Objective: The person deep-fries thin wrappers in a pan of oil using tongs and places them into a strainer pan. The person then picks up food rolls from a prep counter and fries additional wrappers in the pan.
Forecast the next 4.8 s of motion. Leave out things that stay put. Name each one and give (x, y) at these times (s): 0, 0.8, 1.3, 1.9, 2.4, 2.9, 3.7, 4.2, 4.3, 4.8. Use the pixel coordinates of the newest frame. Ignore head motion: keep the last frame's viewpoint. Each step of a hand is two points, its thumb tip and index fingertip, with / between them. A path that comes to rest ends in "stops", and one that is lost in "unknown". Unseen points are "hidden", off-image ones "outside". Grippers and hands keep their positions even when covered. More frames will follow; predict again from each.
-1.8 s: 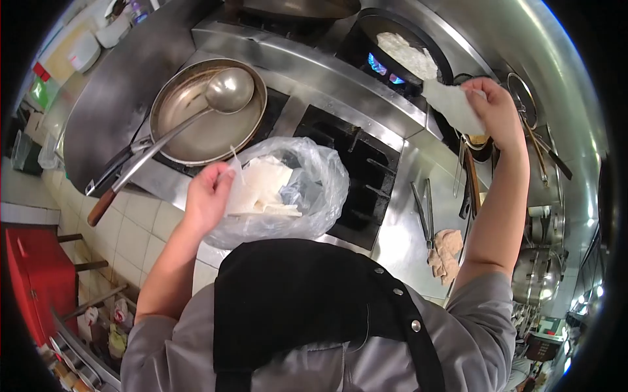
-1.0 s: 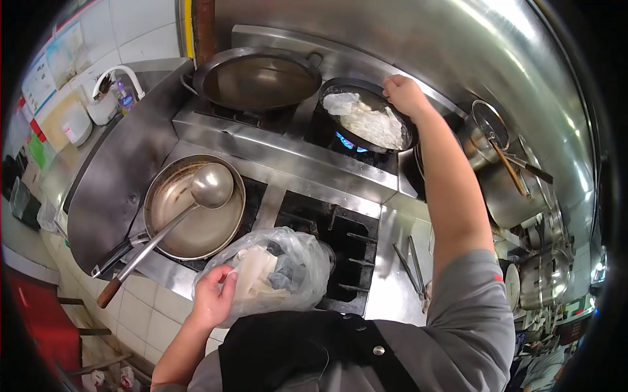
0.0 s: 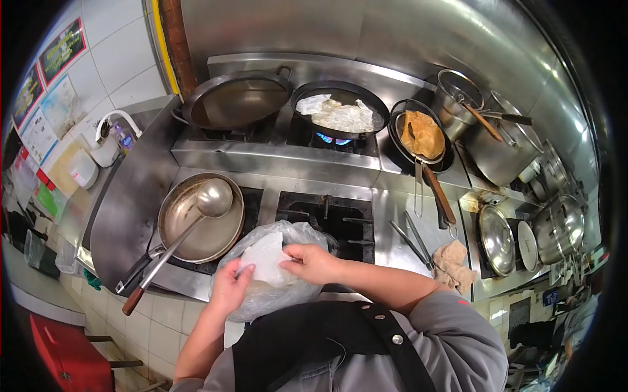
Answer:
large thin fried wrapper: (344, 117) (344, 117) (344, 117) (344, 117) (344, 117) (344, 117) (344, 117) (339, 111) (342, 107) (345, 93)
metal tongs: (413, 241) (413, 241) (413, 241) (401, 248) (393, 141) (323, 107) (362, 113) (358, 114) (361, 108) (373, 73)
left hand: (253, 268)/(253, 264) (186, 266)/(187, 263) (140, 282)/(144, 281) (112, 279)/(116, 276) (129, 278)/(133, 274) (127, 296)/(132, 292) (136, 274)/(140, 270) (135, 280)/(139, 277) stops
right hand: (281, 266)/(284, 262) (397, 219)/(396, 215) (474, 214)/(475, 215) (411, 265)/(419, 255) (390, 156)/(393, 142) (337, 108)/(337, 106) (377, 112)/(377, 102) (377, 117)/(377, 116) (381, 111)/(380, 111) (387, 75)/(391, 73)

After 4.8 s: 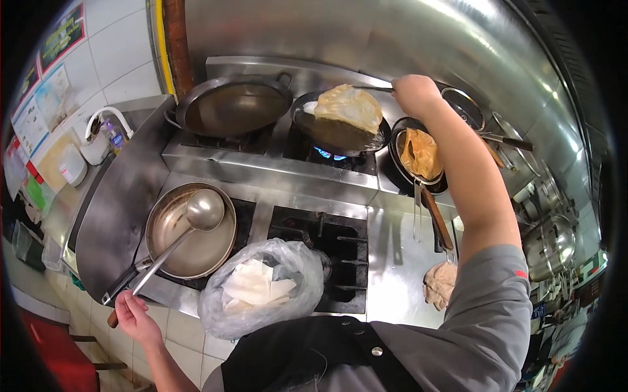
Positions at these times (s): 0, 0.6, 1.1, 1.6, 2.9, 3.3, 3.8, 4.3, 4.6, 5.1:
large thin fried wrapper: (348, 108) (344, 122) (351, 130) (350, 128) (347, 133) stops
metal tongs: (381, 89) (390, 113) (374, 130) (359, 130) (367, 171) (324, 248) (289, 266) (278, 367) (266, 347) (260, 362)
left hand: (126, 294)/(131, 292) (129, 291)/(134, 290) (130, 287)/(134, 285) (122, 293)/(127, 290) (208, 371)/(209, 379) (183, 349)/(186, 353) outside outside outside unknown
right hand: (396, 94)/(401, 92) (401, 117)/(410, 123) (387, 132)/(395, 128) (372, 137)/(379, 137) (366, 196)/(360, 197) (332, 276)/(325, 278) (298, 315)/(300, 315) (305, 371)/(300, 364) (291, 347)/(285, 341) (285, 380)/(289, 371)

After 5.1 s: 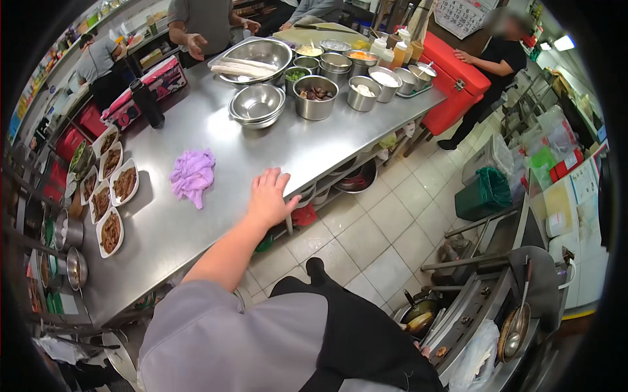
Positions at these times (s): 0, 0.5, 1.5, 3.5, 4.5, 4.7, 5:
metal tongs: (427, 329) (421, 316) hidden (447, 359) outside stops
long white food roll: (247, 64) (247, 64) (247, 64) hidden (523, 321) (529, 334) (536, 323)
long white food roll: (244, 68) (244, 68) (244, 68) hidden (522, 323) (529, 334) (535, 321)
long white food roll: (240, 72) (240, 72) (240, 72) hidden (520, 319) (528, 329) (534, 317)
left hand: (294, 196)/(286, 176) (290, 193)/(283, 179) (242, 87)/(230, 68) (334, 3)/(352, 4) (529, 317)/(528, 313) (535, 328)/(533, 329) (543, 317)/(541, 318)
right hand: (416, 343)/(418, 350) (405, 336)/(408, 341) (399, 300)/(404, 306) (437, 359)/(429, 368) outside outside (406, 388)/(384, 389)

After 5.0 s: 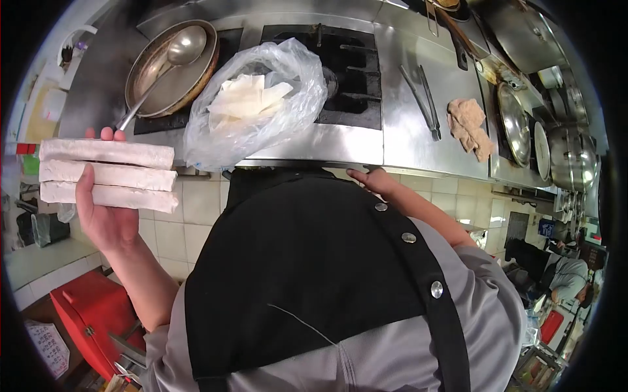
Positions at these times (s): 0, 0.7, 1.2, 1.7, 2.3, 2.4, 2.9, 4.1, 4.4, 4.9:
long white food roll: (107, 153) (104, 163) (104, 163) (101, 164) (99, 170) (99, 172) (182, 81) outside outside hidden
long white food roll: (107, 175) (104, 186) (104, 186) (100, 189) (97, 195) (97, 196) (165, 101) (127, 133) (131, 115) (184, 32)
long white food roll: (108, 197) (106, 208) (106, 209) (102, 212) (100, 216) (100, 217) (160, 123) (125, 149) (127, 133) (175, 51)
left hand: (87, 169)/(95, 134) (85, 183)/(92, 145) (84, 185)/(89, 146) (82, 187)/(86, 148) (78, 192)/(82, 153) (80, 194)/(83, 157) (166, 98)/(182, 68) (106, 130)/(114, 114) (109, 109)/(120, 96) (159, 25)/(185, 10)
right hand: (349, 175)/(364, 186) (345, 161)/(343, 164) (345, 160)/(339, 161) (343, 158)/(338, 160) (342, 185)/(341, 182) (347, 190)/(347, 185) (212, 123)/(211, 95) outside unknown

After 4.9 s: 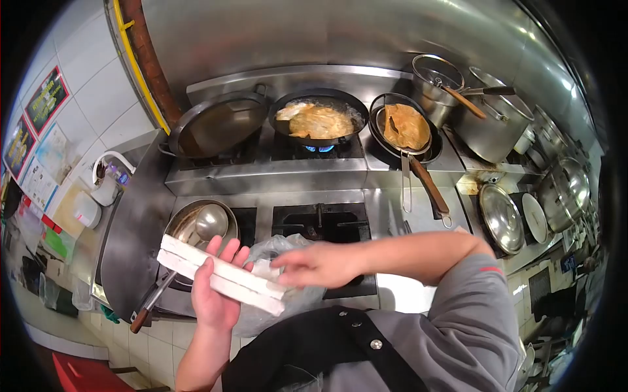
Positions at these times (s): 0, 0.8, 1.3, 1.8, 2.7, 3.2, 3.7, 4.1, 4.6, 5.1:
long white food roll: (223, 267) (369, 93) (363, 105) hidden hidden hidden hidden hidden hidden hidden
long white food roll: (220, 282) (196, 306) (189, 314) (195, 306) (274, 196) (376, 106) (366, 115) hidden hidden hidden
left hand: (204, 260)/(217, 237) (175, 290)/(189, 274) (166, 299)/(177, 284) (170, 290)/(187, 272) (241, 285)/(266, 270) (189, 311)/(202, 298) (181, 314)/(191, 304) (171, 319)/(181, 306) (155, 312)/(166, 300) (209, 332)/(219, 337)
right hand: (283, 280)/(280, 271) (393, 87)/(394, 87) (375, 98)/(382, 96) (408, 72)/(401, 70) (327, 182)/(319, 172) (395, 92)/(399, 92) (385, 113)/(384, 118) (424, 85)/(418, 83) (391, 246)/(398, 239) (414, 267)/(425, 255)

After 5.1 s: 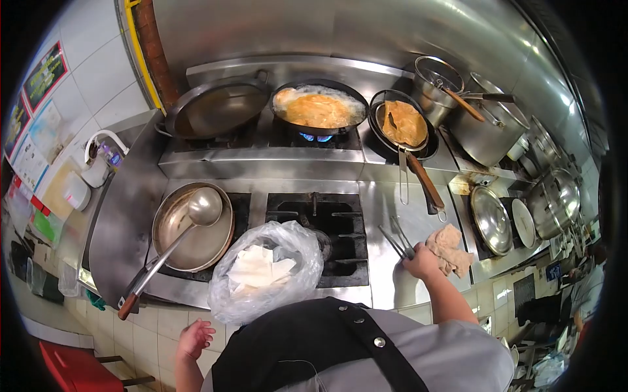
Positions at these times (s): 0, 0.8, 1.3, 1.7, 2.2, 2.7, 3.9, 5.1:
large thin fried wrapper: (318, 111) (318, 111) (312, 110) (318, 111) (313, 111) (304, 91) (318, 109) (318, 109)
metal tongs: (400, 243) (326, 111) (317, 107) (363, 107) (360, 111) (342, 74) (372, 108) (293, 87)
left hand: (198, 320)/(208, 325) (223, 353)/(223, 350) (220, 353)/(223, 356) (222, 352)/(221, 352) (221, 352)/(221, 352) (221, 348)/(221, 349) (232, 358)/(231, 353) (233, 366)/(233, 372)
right hand: (406, 260)/(417, 249) (346, 117)/(347, 111) (337, 112)/(337, 110) (381, 105)/(380, 103) (383, 114)/(377, 107) (362, 75)/(360, 70) (396, 108)/(388, 97) (310, 91)/(311, 92)

